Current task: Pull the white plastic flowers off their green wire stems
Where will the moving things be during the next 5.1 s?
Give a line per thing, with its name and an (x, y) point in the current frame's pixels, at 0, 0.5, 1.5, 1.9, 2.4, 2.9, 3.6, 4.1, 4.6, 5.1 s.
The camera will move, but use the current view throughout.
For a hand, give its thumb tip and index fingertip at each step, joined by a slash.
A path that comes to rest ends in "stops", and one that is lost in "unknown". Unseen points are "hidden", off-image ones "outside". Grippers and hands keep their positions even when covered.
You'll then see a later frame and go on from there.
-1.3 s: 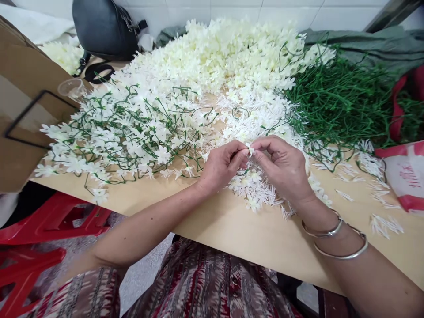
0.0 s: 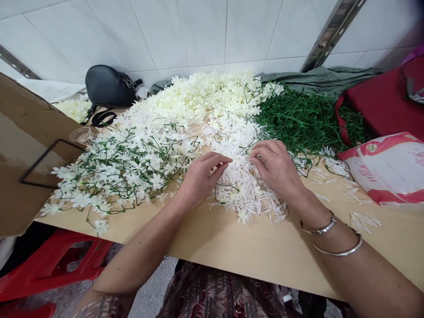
small white plastic flower: hidden hidden (238, 159) (242, 159) (243, 162) (245, 159) (246, 157) (247, 156) (250, 160) (245, 160)
left hand: (227, 164)/(234, 163) (222, 158)/(223, 158) (236, 155)/(233, 157) (240, 158)/(240, 161) (243, 163)/(245, 161) (242, 162)/(246, 159) (244, 163)/(243, 162) (245, 164)/(245, 158) (249, 167)/(248, 162) (245, 164)/(244, 163)
right hand: (253, 157)/(249, 161) (261, 148)/(259, 153) (243, 160)/(253, 160) (244, 159)/(250, 164) (245, 159)/(253, 162) (244, 162)/(252, 155) (248, 158)/(248, 161) (249, 159)/(250, 161) (252, 157)/(249, 159) (245, 162)/(246, 162)

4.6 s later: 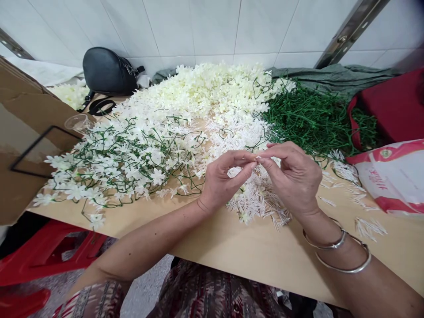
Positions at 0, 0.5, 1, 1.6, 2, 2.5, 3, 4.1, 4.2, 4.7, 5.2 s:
small white plastic flower: (258, 159) (253, 160) (251, 160) (256, 157) (252, 153) (248, 155) (245, 153) (251, 156) (250, 155) (249, 156) (255, 159)
left hand: (257, 167)/(256, 162) (253, 164)/(252, 163) (250, 164)/(248, 165) (253, 166)/(253, 159) (256, 156)/(248, 157) (257, 157)/(248, 155) (252, 156)/(243, 159) (258, 159)/(251, 159) (256, 158)/(249, 159) (257, 158)/(249, 159) (254, 162)/(251, 158)
right hand: (260, 156)/(257, 158) (253, 161)/(255, 162) (253, 163)/(251, 164) (256, 163)/(257, 164) (249, 162)/(256, 157) (254, 158)/(251, 160) (251, 161)/(244, 158) (255, 157)/(255, 164) (255, 158)/(253, 162) (253, 158)/(257, 161) (258, 157)/(258, 158)

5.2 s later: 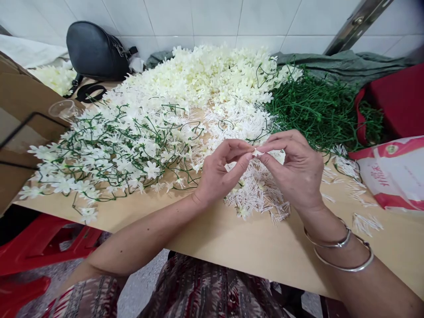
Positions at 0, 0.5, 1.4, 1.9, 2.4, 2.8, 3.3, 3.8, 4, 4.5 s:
small white plastic flower: (256, 153) (262, 148) (261, 154) (247, 166) (245, 167) (242, 169) (238, 168) (242, 168) stops
green wire stem: hidden (237, 184) (235, 182) (234, 183) (232, 186) (230, 186) (230, 188) (234, 190) (235, 186) (235, 186)
left hand: (255, 156)/(252, 152) (241, 171)/(244, 172) (237, 163)/(238, 161) (240, 166)/(240, 165) (241, 170)/(239, 170) (239, 171)/(237, 175) (236, 171)/(234, 175) (245, 173)/(238, 174) (240, 169)/(236, 172) (240, 172)/(238, 174)
right hand: (259, 151)/(259, 152) (257, 150)/(265, 151) (256, 155)/(261, 153) (242, 167)/(247, 167) (240, 168)/(244, 169) (236, 171)/(242, 170) (234, 171)/(239, 172) (238, 169)/(244, 167) (250, 158)/(247, 161) (237, 171)/(244, 170)

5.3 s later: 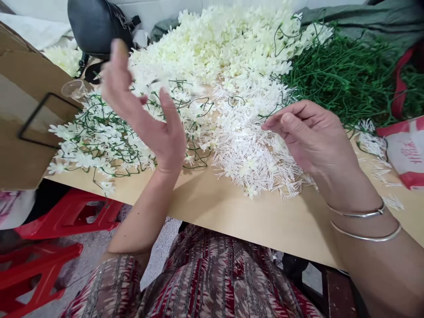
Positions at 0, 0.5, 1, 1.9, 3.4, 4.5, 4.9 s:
small white plastic flower: hidden hidden (250, 150) (230, 136) (239, 140) (246, 142) (247, 140)
left hand: (165, 106)/(129, 62) (248, 161)/(247, 154) (248, 154)/(251, 149) (236, 139)/(233, 138) (242, 135)/(246, 138) (249, 148)/(254, 138) (247, 150)/(245, 141)
right hand: (277, 118)/(279, 119) (249, 165)/(252, 165) (248, 150)/(254, 146) (254, 138)/(263, 132) (252, 139)/(246, 141) (248, 141)/(251, 142) (249, 140)/(250, 142)

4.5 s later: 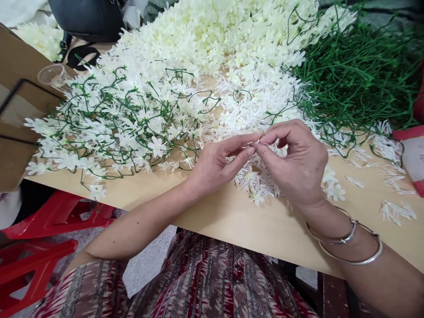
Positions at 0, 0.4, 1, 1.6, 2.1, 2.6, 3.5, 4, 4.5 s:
small white plastic flower: (256, 144) (257, 142) (268, 131) (321, 101) (329, 96) (315, 101) (328, 97) (332, 93) (313, 104)
green wire stem: hidden hidden hidden (279, 111) (279, 111) (279, 111) (295, 100) (328, 101) (259, 149)
left hand: (260, 152)/(264, 139) (258, 154)/(255, 144) (250, 146)/(251, 133) (249, 124)/(257, 117) (260, 111)/(261, 115) (254, 114)/(255, 112) (283, 108)/(277, 104) (288, 115)/(292, 110) (257, 137)/(271, 130)
right hand: (257, 143)/(262, 144) (259, 141)/(261, 145) (270, 132)/(272, 135) (316, 103)/(321, 105) (324, 98)/(331, 100) (310, 105)/(318, 106) (321, 98)/(326, 101) (324, 97)/(331, 99) (303, 107)/(315, 108)

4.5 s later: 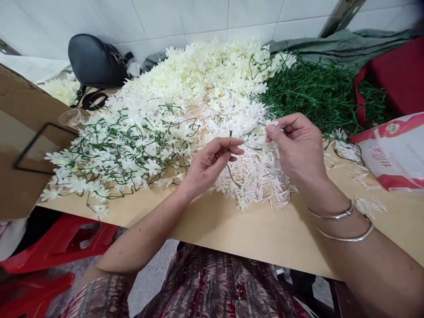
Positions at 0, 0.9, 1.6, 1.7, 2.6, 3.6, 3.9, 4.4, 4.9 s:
small white plastic flower: (271, 125) (249, 151) (245, 154) (245, 154) (239, 157) (240, 154) (240, 158) hidden hidden
green wire stem: (230, 163) (223, 172) (220, 173) (220, 173) (220, 178) (223, 179) (224, 180) (219, 174) hidden
left hand: (231, 153)/(242, 147) (239, 158)/(242, 154) (244, 159)/(239, 160) (245, 159)/(240, 161) (240, 161)/(237, 163) (243, 160)/(238, 161) (242, 160)/(238, 163) (226, 147)/(224, 134) (249, 171)/(258, 165)
right hand: (264, 127)/(274, 127) (248, 152)/(249, 148) (243, 156)/(245, 154) (241, 156)/(244, 155) (235, 161)/(242, 159) (238, 158)/(243, 157) (235, 160)/(245, 160) (257, 156)/(265, 157) (267, 176)/(271, 180)

